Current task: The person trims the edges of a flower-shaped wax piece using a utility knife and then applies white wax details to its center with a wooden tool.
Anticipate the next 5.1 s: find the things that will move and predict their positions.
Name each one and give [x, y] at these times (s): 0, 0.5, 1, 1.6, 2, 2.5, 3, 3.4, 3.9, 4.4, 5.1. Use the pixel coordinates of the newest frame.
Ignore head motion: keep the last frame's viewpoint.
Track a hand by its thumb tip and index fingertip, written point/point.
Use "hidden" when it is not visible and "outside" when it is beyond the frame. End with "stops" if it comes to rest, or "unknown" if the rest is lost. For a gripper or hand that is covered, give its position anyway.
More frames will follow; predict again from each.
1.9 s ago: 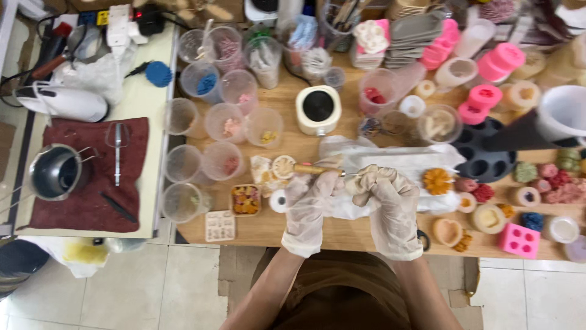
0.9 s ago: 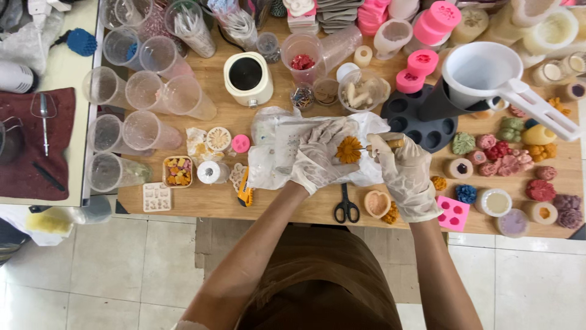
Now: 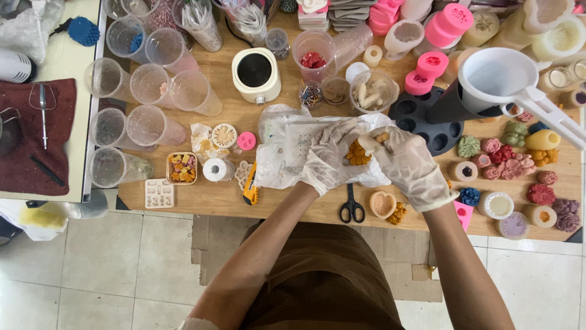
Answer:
orange flower-shaped wax candle: [358, 153] [355, 152] [336, 150] [329, 138] [304, 133] [298, 137] [297, 136] [304, 136] [287, 131] [238, 149] [206, 146]
wooden-handled awl: [378, 139] hidden hidden hidden [324, 161] [316, 164] [317, 169] [326, 167] [384, 162] [338, 159] [316, 162]
left hand: [366, 169]/[359, 128] [367, 189]/[359, 133] [350, 184]/[346, 128] [341, 162]/[344, 119] [300, 121]/[320, 112] [290, 119]/[322, 116] [290, 115]/[324, 112] [298, 118]/[328, 117] [270, 114]/[306, 109] [223, 136]/[253, 124] [224, 153]/[230, 131]
right hand: [365, 144]/[379, 142] [388, 162]/[379, 150] [372, 177]/[363, 178] [360, 165]/[347, 168] [326, 162]/[330, 152] [315, 166]/[321, 155] [316, 170]/[324, 160] [321, 166]/[329, 156] [399, 163]/[393, 166] [343, 166]/[358, 152] [309, 108]/[312, 107]

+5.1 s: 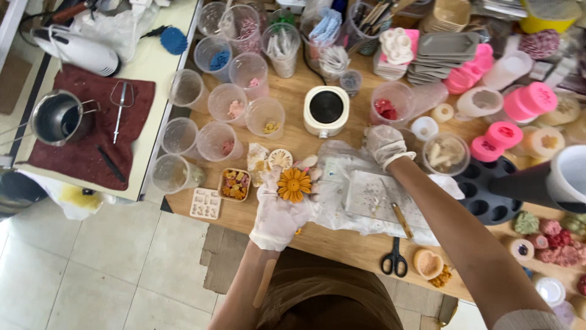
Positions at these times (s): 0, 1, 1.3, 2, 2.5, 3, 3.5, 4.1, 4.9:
orange flower-shaped wax candle: [294, 184] [332, 209] [345, 220] [336, 220] [340, 217] [316, 208] [326, 219] [333, 218] [337, 216]
candle wick with metal tab: hidden hidden [400, 243] [353, 211] [355, 204] [362, 206] [356, 215] [348, 228] [349, 222]
left hand: [307, 192]/[309, 166] [333, 164]/[339, 196] [353, 177]/[369, 188] [342, 184]/[347, 176] [344, 179]/[352, 168] [307, 166]/[347, 163] [323, 167]/[377, 167] [329, 170]/[376, 162] [333, 159]/[390, 162]
right hand: [367, 141]/[369, 140] [453, 216]/[447, 204] [419, 247]/[407, 247] [370, 212]/[366, 218] [356, 213]/[363, 196] [369, 211]/[365, 206] [354, 223]/[369, 203] [351, 217]/[374, 213] [360, 232]/[362, 218]

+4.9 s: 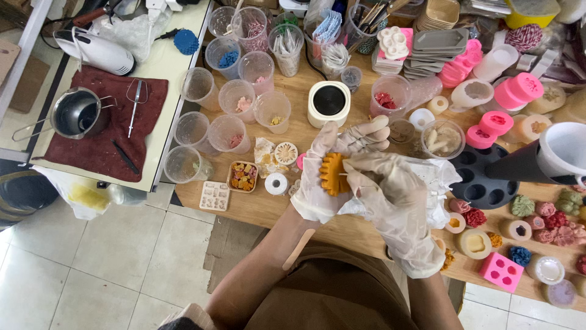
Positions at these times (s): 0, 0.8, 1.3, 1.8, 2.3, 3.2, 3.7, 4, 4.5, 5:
orange flower-shaped wax candle: [333, 173] [348, 169] [379, 176] [327, 175] [327, 150] [337, 135] [342, 134] stops
wooden-handled awl: hidden hidden hidden hidden [461, 168] [418, 171] [420, 170] [418, 170] [421, 172] [406, 190]
candle wick with metal tab: [343, 174] [359, 168] [383, 179] [327, 177] [327, 167] [328, 144] [334, 143] [334, 144] [333, 145] [338, 139]
left hand: [328, 121]/[378, 123] [335, 125]/[382, 123] [383, 202]/[372, 139] [306, 155]/[337, 148] [326, 145]/[344, 114] [313, 104]/[364, 96] [317, 102]/[367, 100] [319, 102]/[368, 100] stops
right hand: [353, 181]/[355, 170] [373, 172]/[365, 169] [359, 198]/[388, 141] [363, 178]/[392, 160] [473, 149]/[457, 138] [409, 144]/[413, 154] [413, 142]/[418, 158] [409, 140]/[414, 156] [413, 143]/[416, 157] [387, 150]/[392, 162]

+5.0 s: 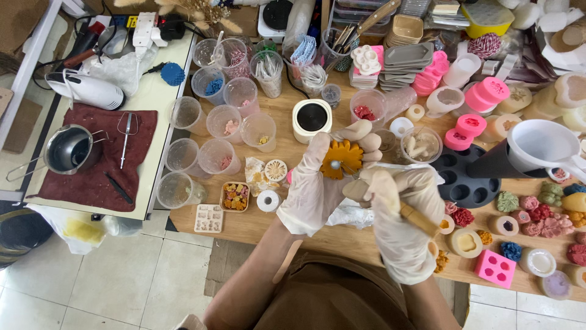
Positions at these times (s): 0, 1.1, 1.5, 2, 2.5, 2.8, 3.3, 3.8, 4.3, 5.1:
orange flower-shaped wax candle: [342, 159] [341, 153] [367, 150] [370, 153] [353, 160] [350, 161] [342, 164] [297, 201] [250, 181] [215, 174]
wooden-handled awl: [403, 209] [367, 199] [390, 179] [393, 175] [381, 179] [379, 177] [371, 171] [322, 191] [276, 179] [238, 167]
left hand: [318, 135]/[361, 127] [324, 136]/[352, 121] [345, 143]/[349, 116] [355, 167]/[362, 152] [337, 164]/[336, 141] [339, 168]/[339, 155] [334, 179]/[332, 162] [291, 204]/[286, 198] [175, 132]/[176, 138] [188, 166]/[187, 159]
right hand: [381, 174]/[387, 184] [348, 180]/[350, 165] [367, 174]/[378, 151] [370, 172]/[372, 153] [362, 178]/[361, 157] [356, 173]/[357, 157] [352, 167]/[346, 154] [304, 199]/[300, 183] [259, 179]/[264, 166] [220, 169]/[229, 155]

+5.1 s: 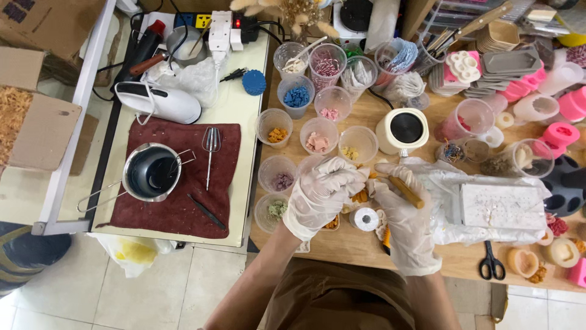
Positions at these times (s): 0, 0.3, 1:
orange flower-shaped wax candle: [363, 190] [368, 195] [424, 233]
wooden-handled awl: [396, 183] [401, 192] [460, 224]
left hand: [358, 185]/[361, 178] [360, 191]/[368, 188] [435, 232]/[446, 228]
right hand: [376, 186]/[378, 169] [386, 191]/[387, 178] [442, 216]/[431, 206]

